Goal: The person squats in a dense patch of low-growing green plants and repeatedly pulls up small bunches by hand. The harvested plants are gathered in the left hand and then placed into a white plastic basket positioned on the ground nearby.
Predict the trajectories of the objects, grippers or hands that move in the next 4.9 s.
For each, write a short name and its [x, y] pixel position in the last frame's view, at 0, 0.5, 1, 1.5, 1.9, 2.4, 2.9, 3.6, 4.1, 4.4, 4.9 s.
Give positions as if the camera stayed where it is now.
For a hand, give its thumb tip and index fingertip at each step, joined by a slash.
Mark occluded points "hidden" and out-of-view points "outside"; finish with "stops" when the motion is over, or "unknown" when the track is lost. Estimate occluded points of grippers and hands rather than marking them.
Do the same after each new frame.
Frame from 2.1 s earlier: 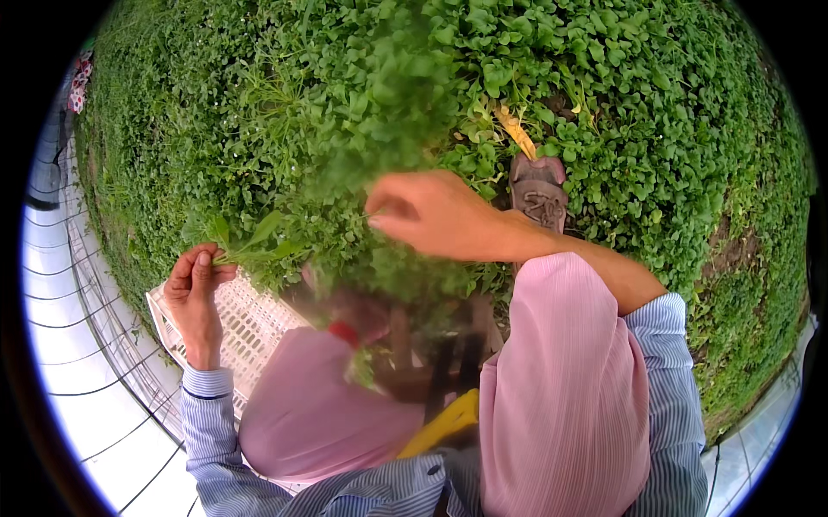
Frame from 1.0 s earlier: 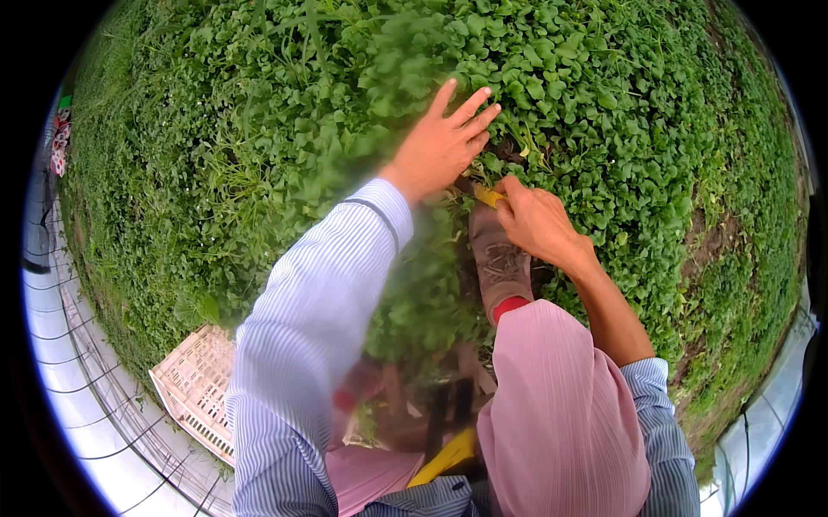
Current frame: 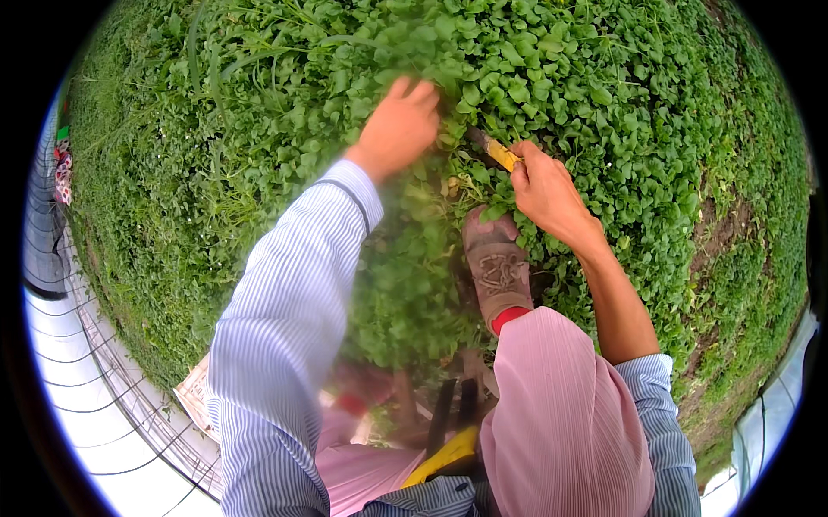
yellow-handled knife: [494, 150] [478, 144] [472, 130] [459, 131] [458, 137] [455, 121] [452, 123] [440, 152] [451, 151] [438, 136] [441, 131]
left hand: [421, 129]/[422, 118] [404, 123]/[412, 109] [423, 113]/[419, 105] [415, 120]/[415, 117] [407, 120]/[409, 116] [410, 122]/[410, 120] [405, 128]/[404, 123] [394, 142]/[396, 138] [385, 140]/[388, 136] [388, 139]/[390, 135] [378, 138]/[386, 129]
right hand: [521, 166]/[518, 155] [499, 159]/[497, 147] [483, 154]/[493, 156] [458, 147]/[462, 160] [463, 159]/[469, 165] [468, 143]/[475, 151] [466, 143]/[477, 154] [452, 180]/[454, 186] [463, 174]/[464, 175] [449, 165]/[449, 170] [456, 167]/[448, 161]

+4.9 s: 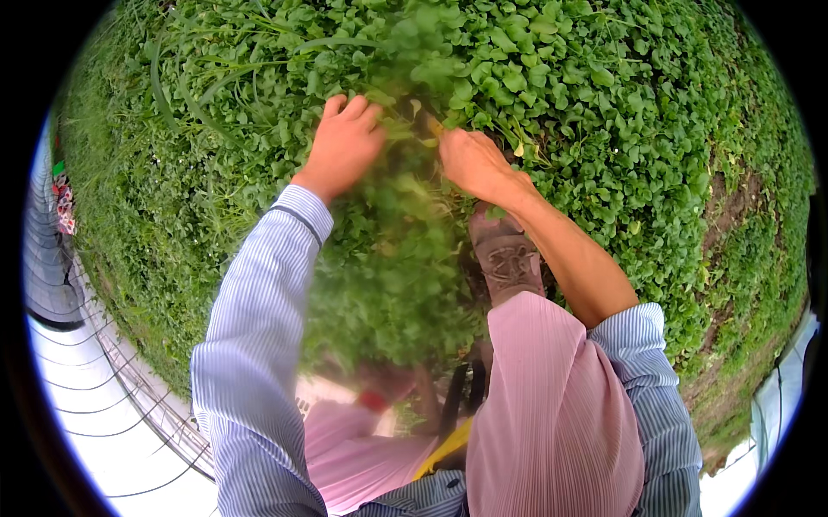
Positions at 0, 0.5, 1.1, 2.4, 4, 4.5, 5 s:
yellow-handled knife: [435, 127] [425, 115] [423, 125] [418, 152] [469, 191] stops
bunch of leafy greens: [393, 124] [392, 107] [390, 119] [371, 130] [314, 186] [305, 204] [328, 201]
left hand: [371, 141]/[378, 130] [372, 129]/[371, 118] [371, 141]/[370, 130] [352, 149]/[356, 135] [317, 209]/[297, 174] [329, 226]/[305, 204] [372, 236]/[311, 197]
right hand: [455, 161]/[447, 155] [446, 138]/[434, 127] [441, 149]/[437, 150] [435, 161]/[445, 166] [442, 174]/[443, 146] [421, 199]/[394, 170] [370, 282]/[358, 203]

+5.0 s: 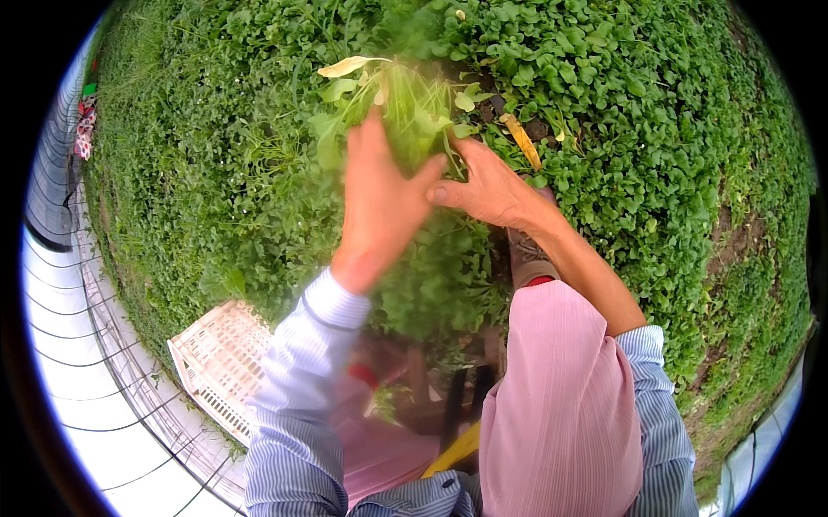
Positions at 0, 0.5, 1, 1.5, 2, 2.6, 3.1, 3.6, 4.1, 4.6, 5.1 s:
bunch of leafy greens: [401, 114] [461, 115] [489, 120] [461, 130] [427, 147] [432, 160] [437, 170] [484, 149] [472, 167] [484, 195] [451, 196]
broad-leaved weed sprig: hidden hidden hidden hidden hidden [492, 137] [504, 135] [509, 137] [515, 139] [522, 142] [597, 109]
left hand: [432, 156]/[386, 107] [471, 203]/[445, 137] [468, 177]/[413, 120] [497, 167]/[450, 143] [467, 185]/[454, 163] [468, 199]/[456, 185] [466, 208]/[457, 194] [432, 142]/[434, 126] [472, 212]/[478, 180] [460, 239]/[457, 212] [443, 236]/[442, 208]
right hand: [420, 195]/[422, 131] [458, 152]/[437, 132] [482, 160]/[481, 127] [452, 188]/[454, 158] [463, 195]/[458, 150] [480, 159]/[488, 138] [498, 145]/[506, 121] [465, 178]/[455, 156] [469, 184]/[453, 159] [501, 159]/[479, 146] [566, 103]/[556, 130]

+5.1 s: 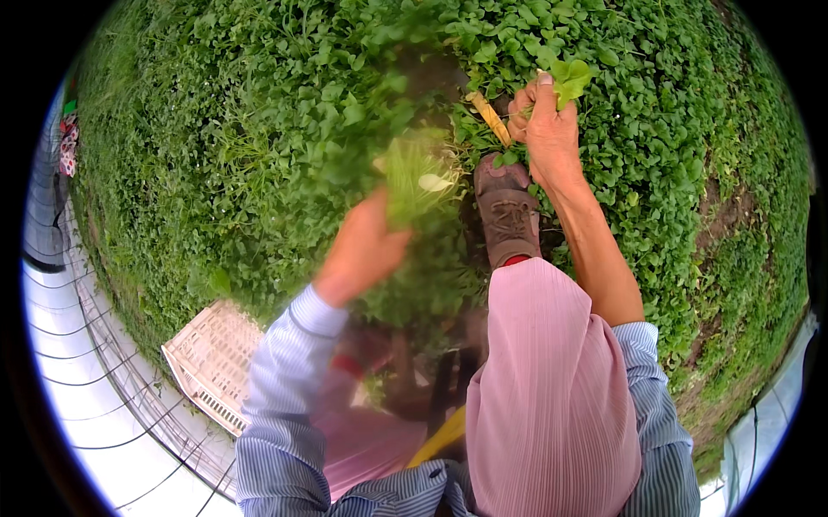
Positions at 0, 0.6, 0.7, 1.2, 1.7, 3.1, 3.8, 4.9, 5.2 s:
bunch of leafy greens: [417, 178] [398, 175] [399, 176] [408, 189] [418, 200] [402, 213] [408, 208] [408, 184] [413, 186]
left hand: [410, 220]/[409, 192] [398, 212]/[385, 192] [397, 214]/[383, 194] [377, 216]/[375, 196] [371, 220]/[381, 185] [360, 203]/[372, 197] [373, 209]/[369, 195] [376, 189]/[368, 157] [381, 185]/[374, 157]
right hand: [532, 76]/[523, 104] [436, 165]/[437, 151] [452, 140]/[453, 131] [420, 170]/[425, 154] [441, 147]/[444, 147] [482, 118]/[475, 110] [465, 135]/[474, 130] [432, 167]/[417, 164] [438, 182]/[423, 173]

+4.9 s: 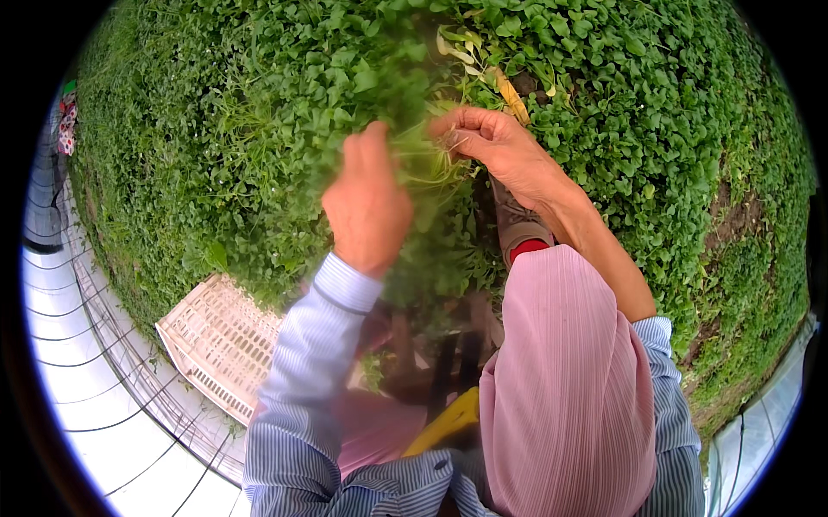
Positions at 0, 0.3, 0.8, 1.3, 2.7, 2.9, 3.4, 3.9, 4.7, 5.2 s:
bunch of leafy greens: [420, 156] [426, 159] [427, 163] [408, 168] [399, 183] [399, 183] [405, 181] [410, 187] [397, 168] [423, 161]
left hand: [386, 160]/[379, 126] [391, 156]/[385, 126] [393, 160]/[394, 136] [367, 156]/[373, 147] [349, 162]/[356, 157] [344, 168]/[352, 155] [348, 163]/[354, 160] [362, 164]/[366, 167] [323, 176]/[328, 156] [380, 197]/[383, 163]
right hand: [447, 140]/[431, 136] [452, 157]/[436, 146] [450, 155]/[442, 147] [499, 85]/[500, 72] [452, 162]/[455, 151] [450, 165]/[456, 157] [516, 83]/[518, 86] [439, 150]/[442, 142] [462, 148]/[451, 133] [483, 135]/[467, 108]

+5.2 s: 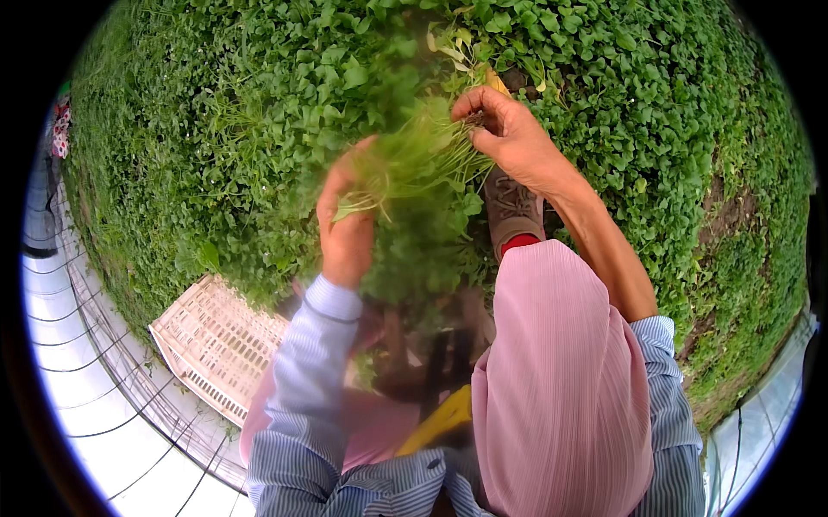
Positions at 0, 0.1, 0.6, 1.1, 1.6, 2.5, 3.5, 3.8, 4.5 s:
bunch of leafy greens: [411, 158] [426, 150] [420, 159] [413, 183] [417, 185] [421, 198] [409, 183] [409, 188] [419, 197]
small yellow leaf: hidden hidden hidden hidden hidden hidden [462, 115] [510, 72] hidden
left hand: [368, 194]/[372, 160] [403, 212]/[404, 182] [411, 193]/[413, 184] [396, 210]/[392, 209] [401, 231]/[389, 222] [411, 234]/[397, 226] [394, 203]/[389, 197] [399, 208]/[394, 203] [387, 231]/[397, 209]
right hand: [471, 131]/[455, 104] [470, 125]/[458, 95] [463, 123]/[458, 95] [453, 157]/[442, 137] [461, 154]/[462, 141] [447, 189]/[428, 168] [468, 120]/[463, 115] [505, 82]/[494, 83] [431, 117]/[441, 107]

